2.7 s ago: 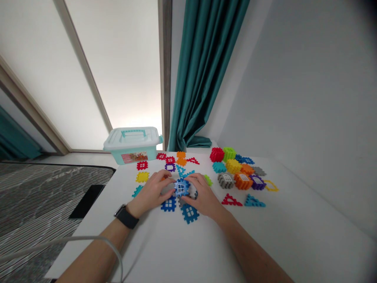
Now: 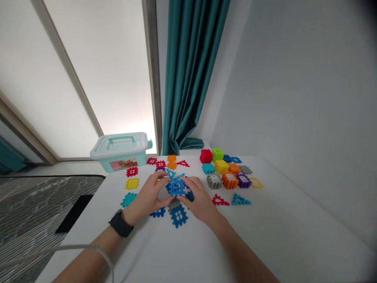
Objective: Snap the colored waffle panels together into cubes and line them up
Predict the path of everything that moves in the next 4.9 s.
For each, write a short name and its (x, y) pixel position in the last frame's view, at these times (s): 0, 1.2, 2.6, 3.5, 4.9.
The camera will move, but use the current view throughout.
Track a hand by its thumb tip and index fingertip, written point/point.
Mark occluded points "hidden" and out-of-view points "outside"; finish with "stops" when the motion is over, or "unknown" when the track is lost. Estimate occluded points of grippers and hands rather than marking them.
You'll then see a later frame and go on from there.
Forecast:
blue window waffle panel: (176, 188) (235, 177) (237, 160) stops
left hand: (171, 196)/(173, 182) (231, 183)/(232, 172) (231, 173)/(233, 169) (230, 172)/(233, 168) (229, 170)/(231, 167)
right hand: (179, 196)/(179, 178) (240, 184)/(240, 178) (240, 162)/(240, 159) (237, 164)/(238, 162) (242, 163)/(240, 161)

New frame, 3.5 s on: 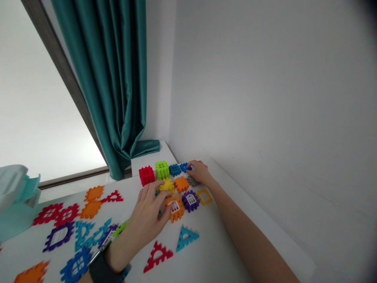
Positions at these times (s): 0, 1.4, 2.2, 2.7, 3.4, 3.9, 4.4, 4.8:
left hand: (168, 204)/(171, 196) (165, 203)/(168, 196) (142, 227)/(145, 219) (92, 264)/(98, 254) outside outside outside outside
right hand: (186, 171)/(188, 169) (189, 173)/(187, 170) (178, 193)/(175, 191) (146, 218)/(143, 213) (88, 272)/(80, 270) outside outside outside

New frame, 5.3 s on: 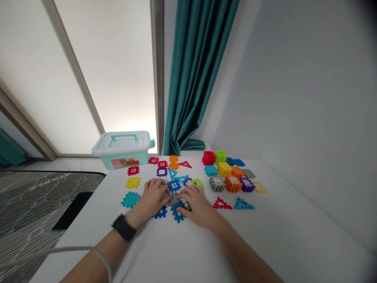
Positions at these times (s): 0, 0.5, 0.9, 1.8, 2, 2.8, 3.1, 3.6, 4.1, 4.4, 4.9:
gray solid waffle panel: (174, 200) (173, 199) (172, 199) (174, 189) (176, 191) (179, 190) stops
left hand: (169, 198)/(170, 194) (167, 198)/(170, 193) (167, 207)/(169, 195) (169, 198)/(168, 185) (170, 199)/(170, 186) (169, 197)/(171, 187) (170, 198)/(172, 189) (172, 193)/(172, 196) (171, 190)/(170, 197) (175, 203)/(175, 185) (175, 201)/(173, 187)
right hand: (178, 210)/(177, 202) (179, 209)/(177, 202) (180, 209)/(177, 205) (182, 200)/(180, 185) (182, 200)/(178, 186) (183, 199)/(179, 189) (186, 197)/(180, 195) (185, 194)/(181, 188) (181, 202)/(177, 186) (182, 201)/(179, 187) (183, 201)/(182, 182)

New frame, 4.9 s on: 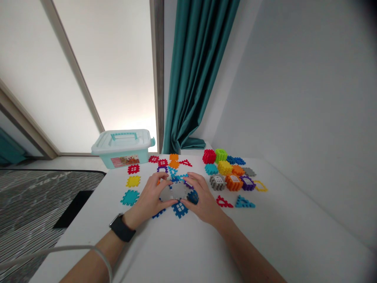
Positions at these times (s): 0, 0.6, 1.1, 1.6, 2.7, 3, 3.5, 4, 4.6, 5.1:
gray solid waffle panel: (180, 190) (181, 191) (179, 186) (179, 193) (178, 192) (179, 192) (181, 192) (202, 180) (226, 187) (246, 183)
left hand: (175, 200)/(173, 185) (174, 199)/(173, 186) (170, 189)/(171, 187) (168, 191)/(171, 190) (174, 201)/(174, 186) (174, 201)/(175, 187) (177, 202)/(177, 188) (172, 183)/(173, 179) (217, 198)/(217, 183) (234, 195)/(235, 181)
right hand: (183, 199)/(182, 180) (182, 201)/(183, 184) (183, 197)/(184, 182) (183, 203)/(180, 182) (183, 199)/(180, 190) (184, 201)/(179, 191) (184, 200)/(181, 190) (204, 188)/(203, 180) (226, 197)/(226, 186) (243, 196)/(244, 186)

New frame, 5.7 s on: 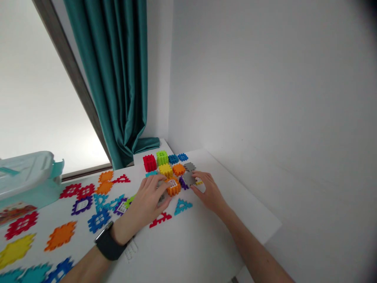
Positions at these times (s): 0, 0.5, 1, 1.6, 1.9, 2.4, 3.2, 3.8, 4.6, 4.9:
gray solid waffle panel: (189, 178) (190, 165) stops
blue window waffle panel: (99, 220) (99, 220) (99, 220) (99, 220) (99, 220) (99, 220) (99, 220) (99, 220) (91, 225) (93, 225)
left hand: (168, 197)/(172, 187) (170, 192)/(176, 184) (170, 192)/(176, 185) (170, 192)/(175, 184) (170, 193)/(175, 185) (167, 195)/(170, 189) (116, 216)/(119, 209) (77, 237)/(82, 232) (87, 239)/(79, 238) (84, 242)/(72, 245)
right hand: (192, 186)/(191, 177) (195, 169)/(194, 165) (193, 170)/(192, 166) (192, 171)/(192, 166) (193, 171)/(192, 166) (185, 176)/(182, 173) (143, 202)/(139, 199) (104, 233)/(99, 230) (97, 242)/(85, 244) (102, 235)/(91, 227)

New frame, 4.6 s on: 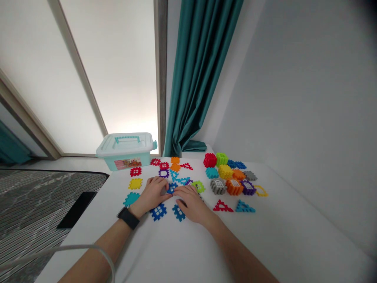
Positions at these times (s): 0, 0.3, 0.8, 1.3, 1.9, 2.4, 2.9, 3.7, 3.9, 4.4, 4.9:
blue window waffle panel: (172, 189) (174, 189) (178, 190) (180, 193) (179, 193) (179, 194) (179, 190) (179, 197) (180, 193) stops
left hand: (171, 196)/(168, 193) (171, 197)/(166, 194) (174, 198)/(167, 199) (176, 201)/(175, 187) stops
right hand: (179, 201)/(172, 198) (183, 198)/(177, 188) (182, 199)/(181, 181) (183, 202)/(181, 185) (183, 202)/(180, 186) (184, 202)/(181, 188) (183, 200)/(184, 188) (184, 205)/(179, 189) (182, 202)/(182, 186) (181, 202)/(181, 186) (185, 197)/(180, 192)

